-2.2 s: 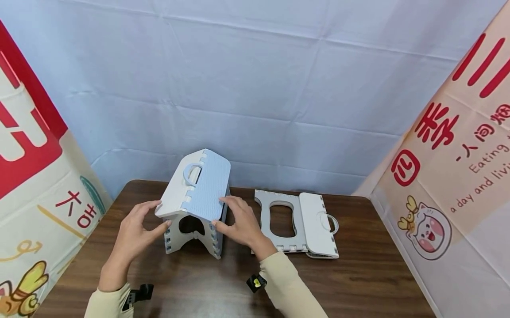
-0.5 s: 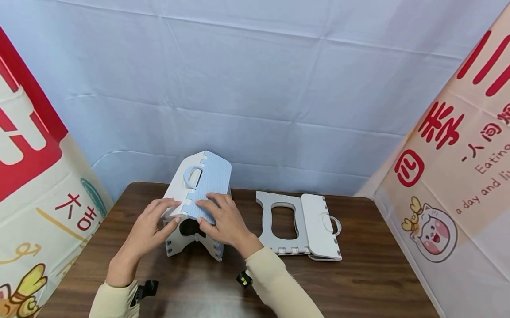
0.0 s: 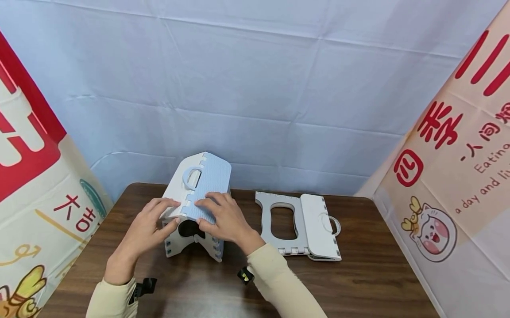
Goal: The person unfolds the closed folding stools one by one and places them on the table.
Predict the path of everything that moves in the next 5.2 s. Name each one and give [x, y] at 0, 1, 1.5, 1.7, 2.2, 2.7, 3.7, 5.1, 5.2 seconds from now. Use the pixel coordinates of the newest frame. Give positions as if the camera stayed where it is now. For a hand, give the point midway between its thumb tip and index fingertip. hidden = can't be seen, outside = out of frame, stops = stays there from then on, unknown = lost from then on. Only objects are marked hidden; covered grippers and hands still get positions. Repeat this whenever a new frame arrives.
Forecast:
left hand: [184, 213] [188, 214] [191, 214] [190, 214] [188, 213] [188, 211] [214, 215] [249, 219] [251, 220]
right hand: [205, 211] [206, 212] [206, 213] [206, 213] [204, 211] [212, 208] [233, 213] [275, 211] [277, 211]

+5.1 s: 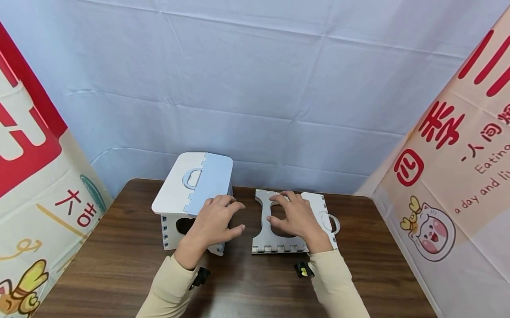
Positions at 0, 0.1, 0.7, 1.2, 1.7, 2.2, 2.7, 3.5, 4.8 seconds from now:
left hand: [249, 216] [251, 217] [262, 221] [266, 228] [269, 235] [271, 238] stops
right hand: [275, 208] [277, 209] [288, 210] [298, 214] [301, 220] [307, 222] [315, 225] [328, 223] [337, 230]

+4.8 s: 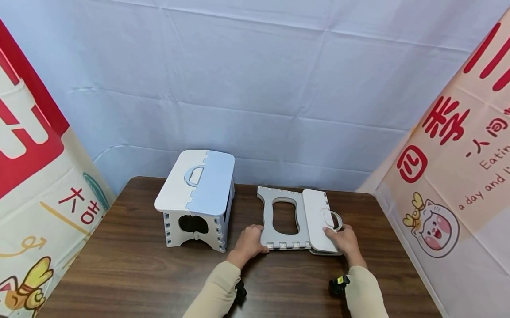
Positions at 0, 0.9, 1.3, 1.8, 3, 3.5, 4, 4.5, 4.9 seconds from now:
grey and white folding stool: [300, 220] [301, 222] [304, 222] [307, 221] [314, 216] [315, 215] [315, 213] [315, 210] [315, 209]
left hand: [272, 238] [272, 239] [275, 242] [277, 243] [281, 245] [283, 246] stops
right hand: [339, 227] [345, 232] [348, 231] [352, 225] [361, 215] [363, 212] [363, 209] [360, 205] [356, 200]

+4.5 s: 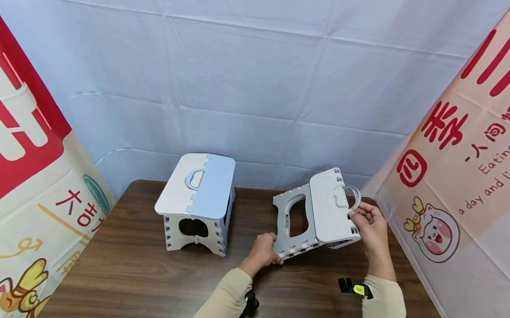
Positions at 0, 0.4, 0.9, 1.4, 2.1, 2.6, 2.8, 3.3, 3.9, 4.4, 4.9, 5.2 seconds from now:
grey and white folding stool: [316, 214] [315, 212] [313, 210] [310, 208] [306, 206] [305, 204] [304, 204] [301, 203] stops
left hand: [285, 250] [287, 251] [289, 250] [290, 251] [292, 251] [295, 249] [296, 248] [296, 248] [295, 248] [295, 249] [294, 245] [294, 242]
right hand: [361, 209] [356, 203] [353, 199] [346, 194] [336, 188] [332, 184] [329, 182] [321, 182] [321, 182] [318, 182] stops

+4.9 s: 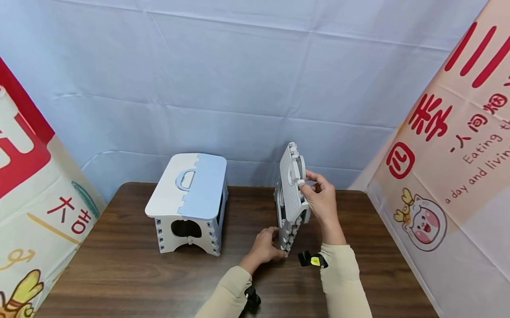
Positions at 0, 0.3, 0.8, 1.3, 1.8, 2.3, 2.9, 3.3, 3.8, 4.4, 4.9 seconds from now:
left hand: [288, 242] [287, 238] [293, 230] stops
right hand: [308, 178] [307, 178] [307, 179] [305, 179] [305, 179] [311, 187] [314, 201] [313, 208] [309, 215] [304, 223] [298, 231]

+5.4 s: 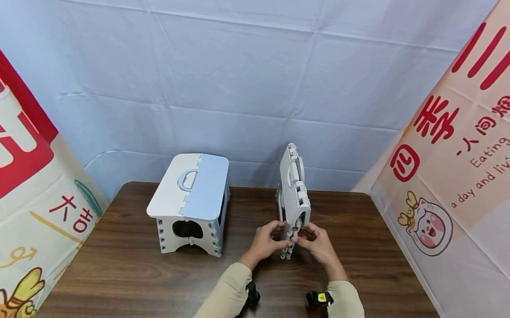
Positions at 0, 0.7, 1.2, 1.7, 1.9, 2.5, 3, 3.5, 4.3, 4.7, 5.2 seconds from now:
grey and white folding stool: [293, 201] [297, 202] [300, 203] [301, 204] stops
left hand: [295, 233] [296, 234] [295, 235] [293, 236] [293, 236] [291, 236] [288, 236] [287, 235] stops
right hand: [301, 233] [308, 231] [313, 232] [316, 231] [318, 231] [322, 230] [324, 231] [326, 232] [328, 233] stops

